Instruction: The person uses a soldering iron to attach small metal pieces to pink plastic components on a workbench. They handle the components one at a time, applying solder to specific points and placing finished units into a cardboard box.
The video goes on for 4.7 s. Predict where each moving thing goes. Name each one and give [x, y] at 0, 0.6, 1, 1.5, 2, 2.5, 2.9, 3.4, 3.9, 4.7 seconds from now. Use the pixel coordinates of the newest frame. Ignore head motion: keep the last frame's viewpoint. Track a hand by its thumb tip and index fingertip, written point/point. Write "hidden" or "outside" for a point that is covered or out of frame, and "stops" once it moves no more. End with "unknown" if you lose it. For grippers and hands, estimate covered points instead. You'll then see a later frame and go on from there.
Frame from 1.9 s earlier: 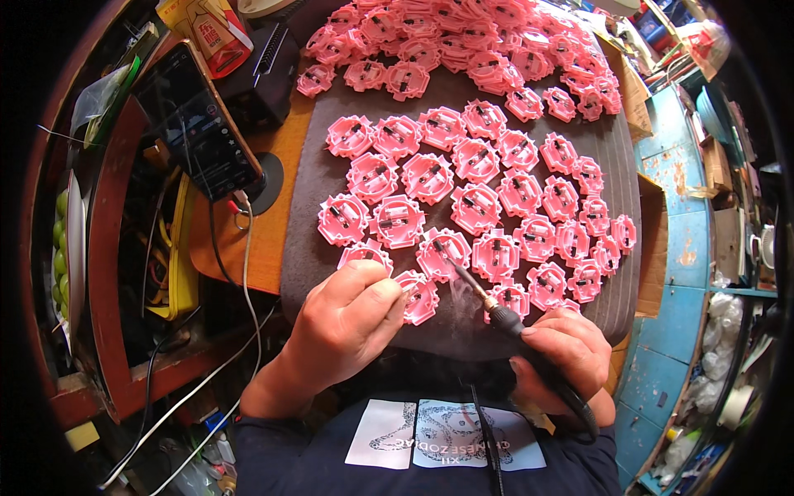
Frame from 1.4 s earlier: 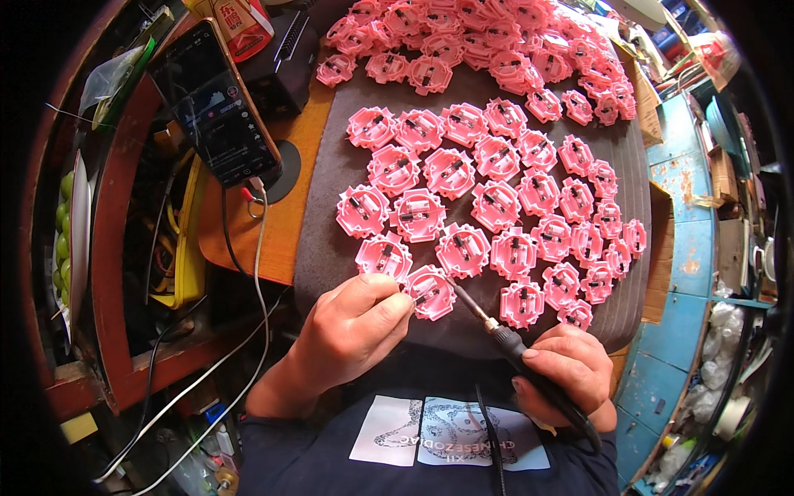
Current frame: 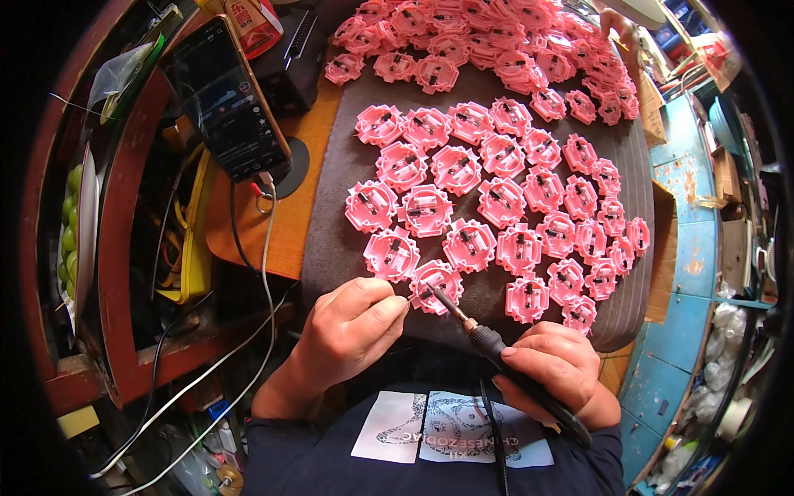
black-handled soldering iron: [502, 356] [500, 355] [498, 355] [500, 355] [509, 356] [515, 358] [514, 358] [514, 359] [522, 359] [485, 332]
thin solder wire: [414, 295] [417, 292] [419, 291] [421, 289] [418, 298] [433, 293] [434, 292] [435, 292] [417, 298] [390, 262]
left hand: [402, 311]/[402, 301] [407, 305]/[408, 294] [409, 304]/[411, 291] [410, 304]/[415, 291] [404, 310]/[403, 300] [421, 314]/[429, 299] [421, 312]/[428, 298] [421, 310]/[429, 296] [406, 310]/[405, 299] [380, 280]/[382, 266]
right hand: [491, 374]/[503, 350] [490, 374]/[500, 351] [489, 374]/[499, 351] [489, 374]/[498, 354] [498, 375]/[511, 353] [505, 374]/[518, 355] [502, 374]/[516, 354] [503, 375]/[515, 354] [510, 376]/[525, 355] [472, 355]/[482, 325]

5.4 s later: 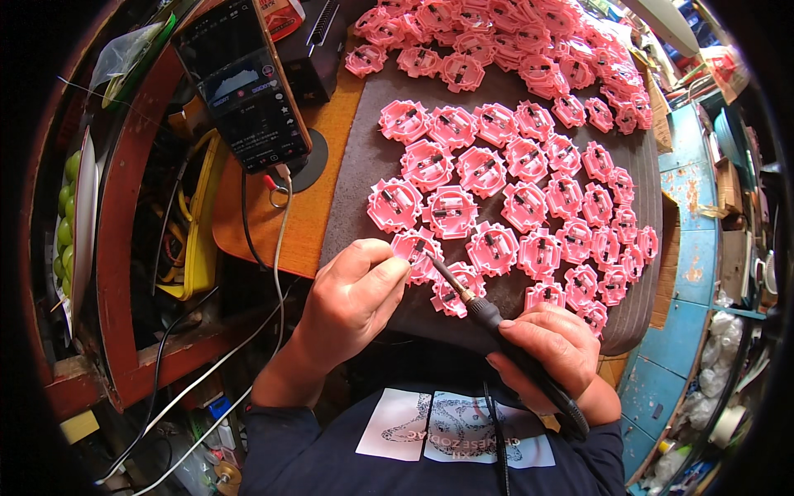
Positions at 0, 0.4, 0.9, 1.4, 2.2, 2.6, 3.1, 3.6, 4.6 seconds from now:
black-handled soldering iron: [501, 332] [507, 328] [495, 329] [491, 336] [487, 337] [486, 337] [504, 339] [498, 343] [511, 329]
thin solder wire: [414, 259] [414, 260] [406, 262] [406, 263] [405, 264] [404, 265] [393, 268] [412, 278] [379, 255]
right hand: [487, 352]/[501, 325] [491, 350]/[506, 323] [489, 353]/[494, 323] [483, 358]/[487, 328] [481, 358]/[482, 331] [479, 359]/[481, 330] [499, 365]/[506, 337] [494, 366]/[499, 338] [505, 358]/[516, 327]

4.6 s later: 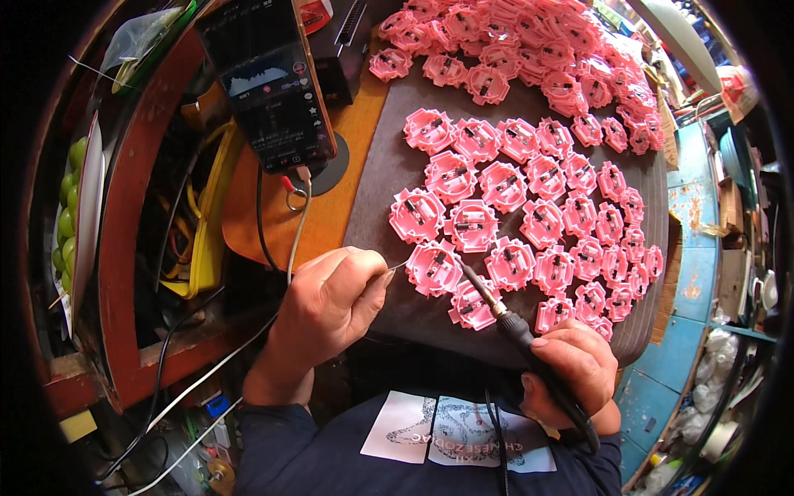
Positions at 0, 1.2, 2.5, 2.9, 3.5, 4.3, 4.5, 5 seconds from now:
black-handled soldering iron: [526, 343] [539, 315] [543, 306] [541, 302] [544, 303] [528, 303] stops
thin solder wire: [398, 265] [462, 228] [466, 228] [467, 225] [465, 227] [455, 225] stops
left hand: [385, 279]/[379, 270] [440, 251]/[452, 239] [446, 241]/[456, 229] [447, 240]/[458, 227] [441, 237]/[450, 224] stops
right hand: [517, 371]/[532, 342] [532, 345]/[546, 310] [533, 343]/[554, 302] [530, 337]/[550, 296] [532, 337]/[551, 297] [520, 336]/[534, 299] stops

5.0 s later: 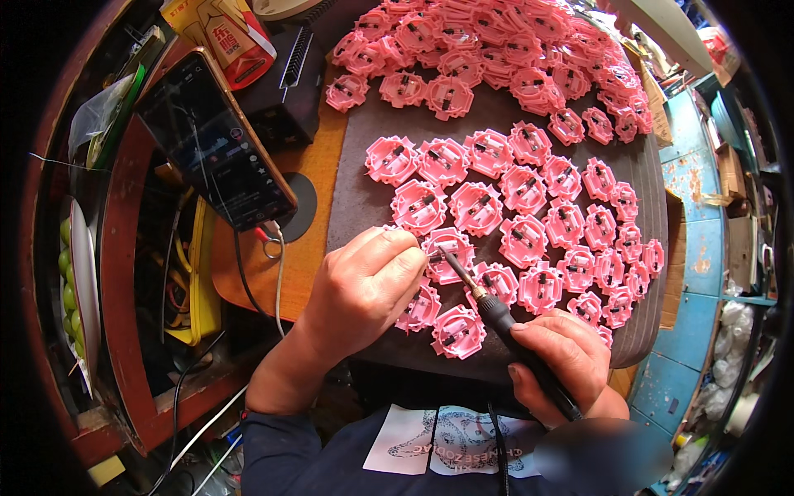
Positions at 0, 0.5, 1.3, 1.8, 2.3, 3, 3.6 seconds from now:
black-handled soldering iron: [510, 331] [497, 334] [471, 338] [468, 339] [471, 339] [482, 337] [485, 333]
thin solder wire: [433, 254] [384, 263] [380, 268] [380, 267] [381, 264] [395, 260] [389, 253]
left hand: [416, 267]/[421, 257] [373, 273]/[370, 261] [369, 284]/[368, 273] [371, 281]/[368, 270] [371, 281]/[369, 269] [382, 273]/[385, 262] [373, 265]/[375, 256]
right hand: [506, 363]/[515, 327] [497, 366]/[502, 331] [470, 367]/[470, 336] [468, 368]/[467, 337] [470, 369]/[470, 337] [479, 363]/[482, 331] [480, 363]/[484, 328]

